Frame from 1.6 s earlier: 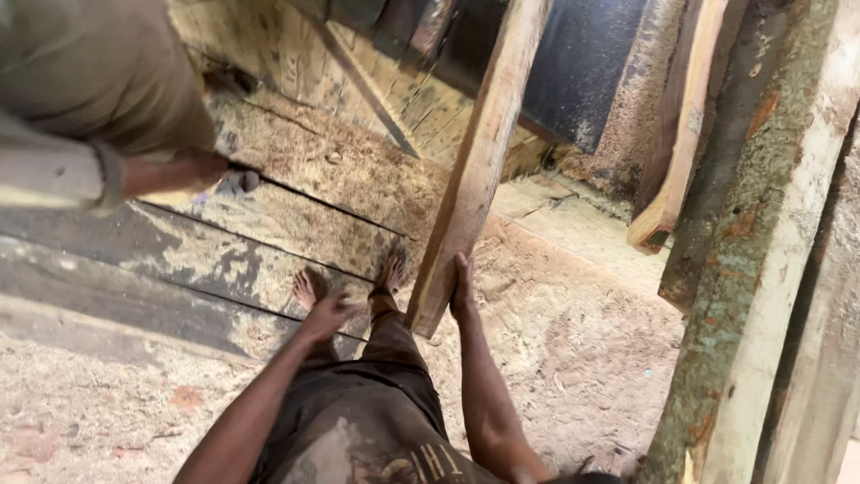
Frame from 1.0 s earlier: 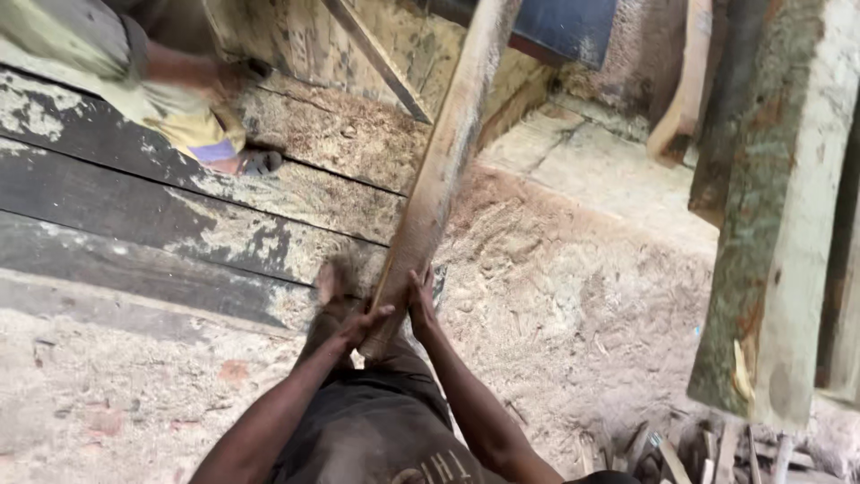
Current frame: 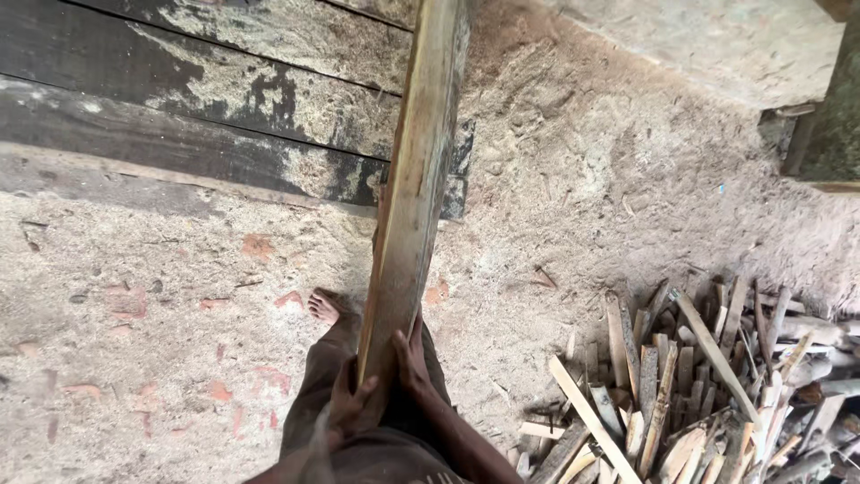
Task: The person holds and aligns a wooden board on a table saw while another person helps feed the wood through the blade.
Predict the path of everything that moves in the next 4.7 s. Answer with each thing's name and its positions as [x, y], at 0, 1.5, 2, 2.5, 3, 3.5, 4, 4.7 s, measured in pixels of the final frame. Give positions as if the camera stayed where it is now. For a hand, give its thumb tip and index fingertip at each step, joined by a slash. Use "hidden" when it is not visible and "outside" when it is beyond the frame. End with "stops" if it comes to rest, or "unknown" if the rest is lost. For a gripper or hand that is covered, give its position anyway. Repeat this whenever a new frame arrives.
long wooden board: [418, 181] [416, 195] [413, 179] [410, 167] [411, 166] [412, 159] [411, 140] [414, 112]
left hand: [375, 374]/[364, 354] [378, 339]/[373, 324] [373, 332]/[370, 315] [369, 318]/[365, 305] [369, 310]/[364, 295] [369, 299]/[362, 285] [369, 285]/[363, 276] [368, 261]/[360, 253]
right hand: [395, 329]/[415, 300] [409, 294]/[427, 264] [402, 285]/[421, 258] [396, 271]/[422, 247] [399, 266]/[424, 239] [399, 254]/[425, 228] [397, 241]/[422, 214] [396, 211]/[422, 192]

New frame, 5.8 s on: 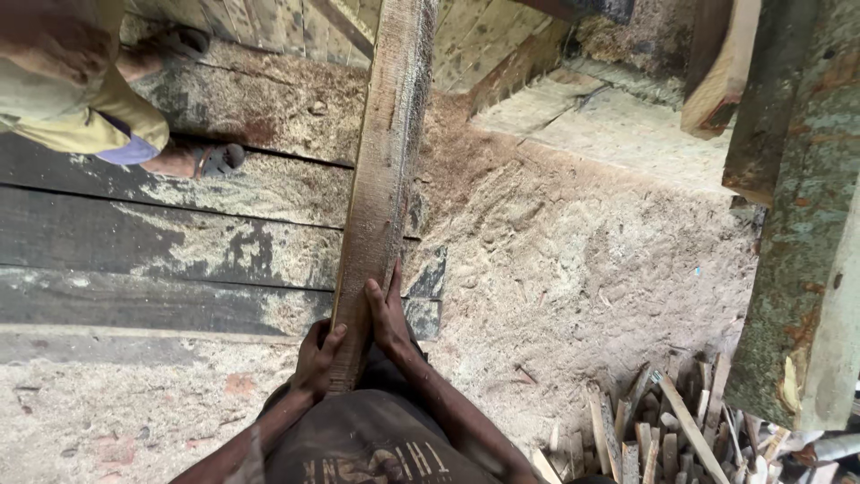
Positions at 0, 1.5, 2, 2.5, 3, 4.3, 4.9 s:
long wooden board: [382, 181] [397, 21] [373, 146] [367, 169] [350, 160] [376, 152] [381, 122]
left hand: [341, 330]/[336, 321] [359, 282]/[360, 274] [334, 355]/[334, 331] [336, 350]/[325, 324] [326, 351]/[322, 328] [343, 313]/[334, 294] [348, 288]/[344, 269]
right hand: [369, 289]/[403, 259] [370, 227]/[402, 206] [341, 301]/[373, 274] [341, 298]/[375, 271] [334, 305]/[363, 270] [350, 263]/[383, 245] [356, 225]/[390, 216]

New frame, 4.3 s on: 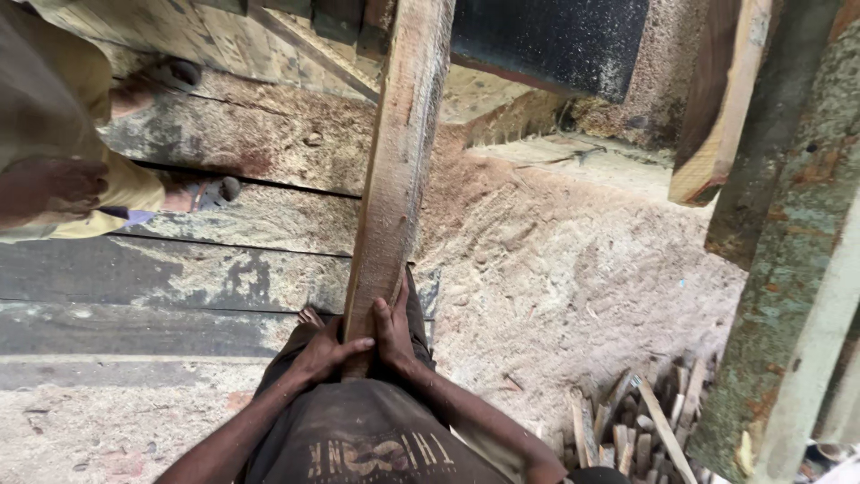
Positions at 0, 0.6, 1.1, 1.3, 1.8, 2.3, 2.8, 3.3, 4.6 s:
long wooden board: [398, 175] [403, 142] [404, 102] [403, 89] [397, 97] [403, 41] [399, 46] [395, 13] outside
left hand: [371, 345]/[357, 315] [374, 320]/[365, 290] [374, 267]/[364, 247] [372, 252]/[361, 234] [366, 240]/[357, 227] [365, 203]/[368, 210] [362, 178]/[368, 191] [357, 100]/[372, 126] [272, 225]/[263, 219]
right hand: [379, 304]/[406, 271] [383, 267]/[413, 242] [391, 218]/[408, 199] [388, 205]/[410, 186] [381, 199]/[407, 179] [393, 187]/[412, 169] [401, 160]/[408, 141] [411, 94]/[409, 82] outside

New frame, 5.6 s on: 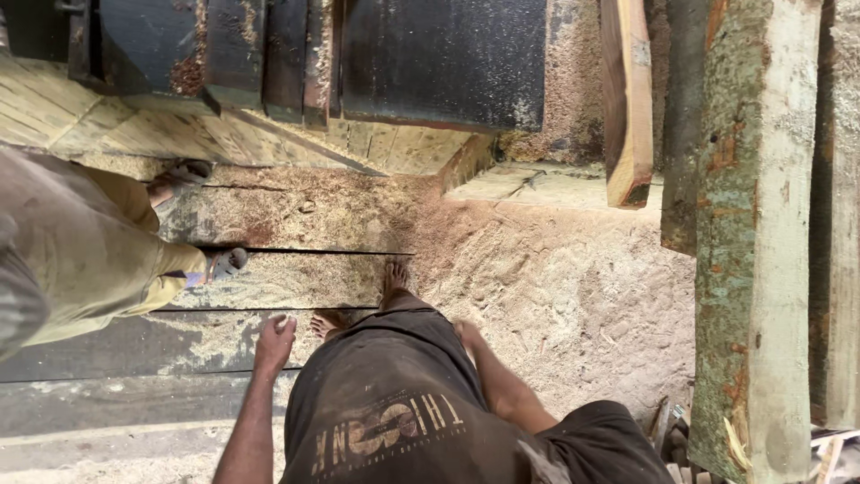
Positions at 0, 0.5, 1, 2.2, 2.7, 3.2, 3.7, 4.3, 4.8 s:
long wooden board: hidden hidden hidden [410, 233] [365, 247] [389, 274] [376, 409] [389, 482] [371, 480]
left hand: [294, 317]/[283, 314] [303, 317]/[292, 314] [301, 326]/[288, 323] [369, 385]/[350, 362] [386, 391]/[378, 368] [385, 443]/[377, 418] outside outside outside
right hand: [438, 305]/[437, 324] [433, 234]/[432, 229] [433, 293]/[436, 292] [393, 314]/[432, 274] [364, 376]/[393, 323] [358, 418]/[385, 370] outside outside outside

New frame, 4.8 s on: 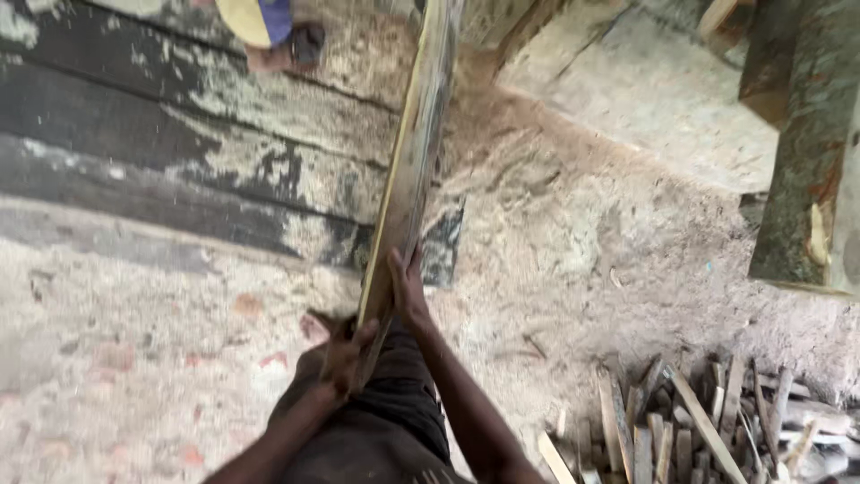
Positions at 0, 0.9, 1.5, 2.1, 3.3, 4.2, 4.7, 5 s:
long wooden board: [408, 175] [398, 151] [403, 141] [402, 131] [408, 95] [408, 78] [408, 80] [411, 67]
left hand: [373, 317]/[371, 309] [358, 304]/[353, 292] [355, 296]/[349, 288] [358, 279]/[350, 277] [357, 246]/[361, 249] [360, 217]/[356, 224] [363, 200]/[356, 220] [363, 182]/[358, 206]
right hand: [395, 258]/[421, 238] [378, 235]/[413, 216] [376, 224]/[412, 209] [379, 207]/[413, 195] [381, 173]/[413, 169] [371, 178]/[400, 173] [373, 165]/[402, 165] [375, 151]/[405, 156]

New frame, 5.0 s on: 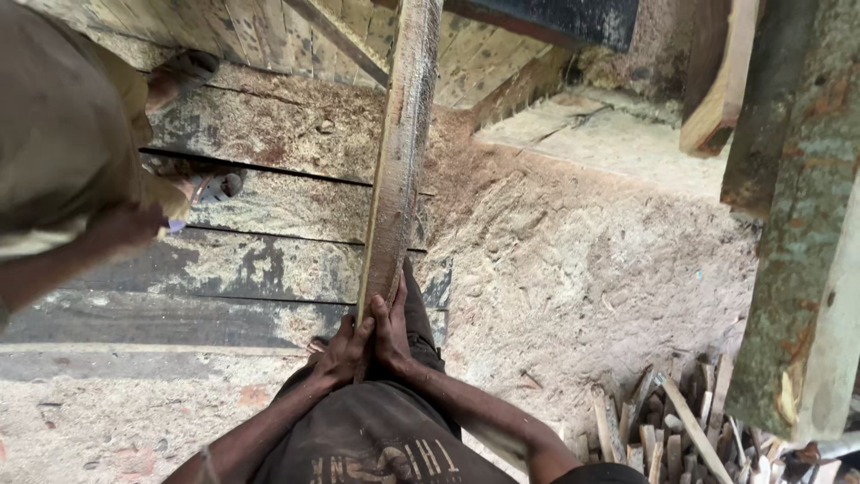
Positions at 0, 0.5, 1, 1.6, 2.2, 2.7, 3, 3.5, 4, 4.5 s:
long wooden board: [398, 175] [393, 147] [402, 98] [400, 86] [409, 71] [403, 64] [404, 63] [404, 54] [406, 46] [399, 10]
left hand: [366, 320]/[362, 318] [364, 290]/[361, 292] [370, 233]/[373, 246] [372, 186]/[384, 205] [379, 198]/[377, 207] [372, 185]/[374, 193] [372, 184]/[375, 193] [371, 180]/[375, 189] [372, 160]/[381, 173] [360, 93]/[377, 116]
right hand: [376, 301]/[404, 271] [373, 267]/[401, 241] [380, 212]/[408, 196] [383, 164]/[410, 153] [401, 177]/[413, 161] [401, 164]/[409, 147] [401, 161]/[410, 147] [399, 156]/[408, 144] [402, 139]/[410, 125] [408, 74]/[408, 61]

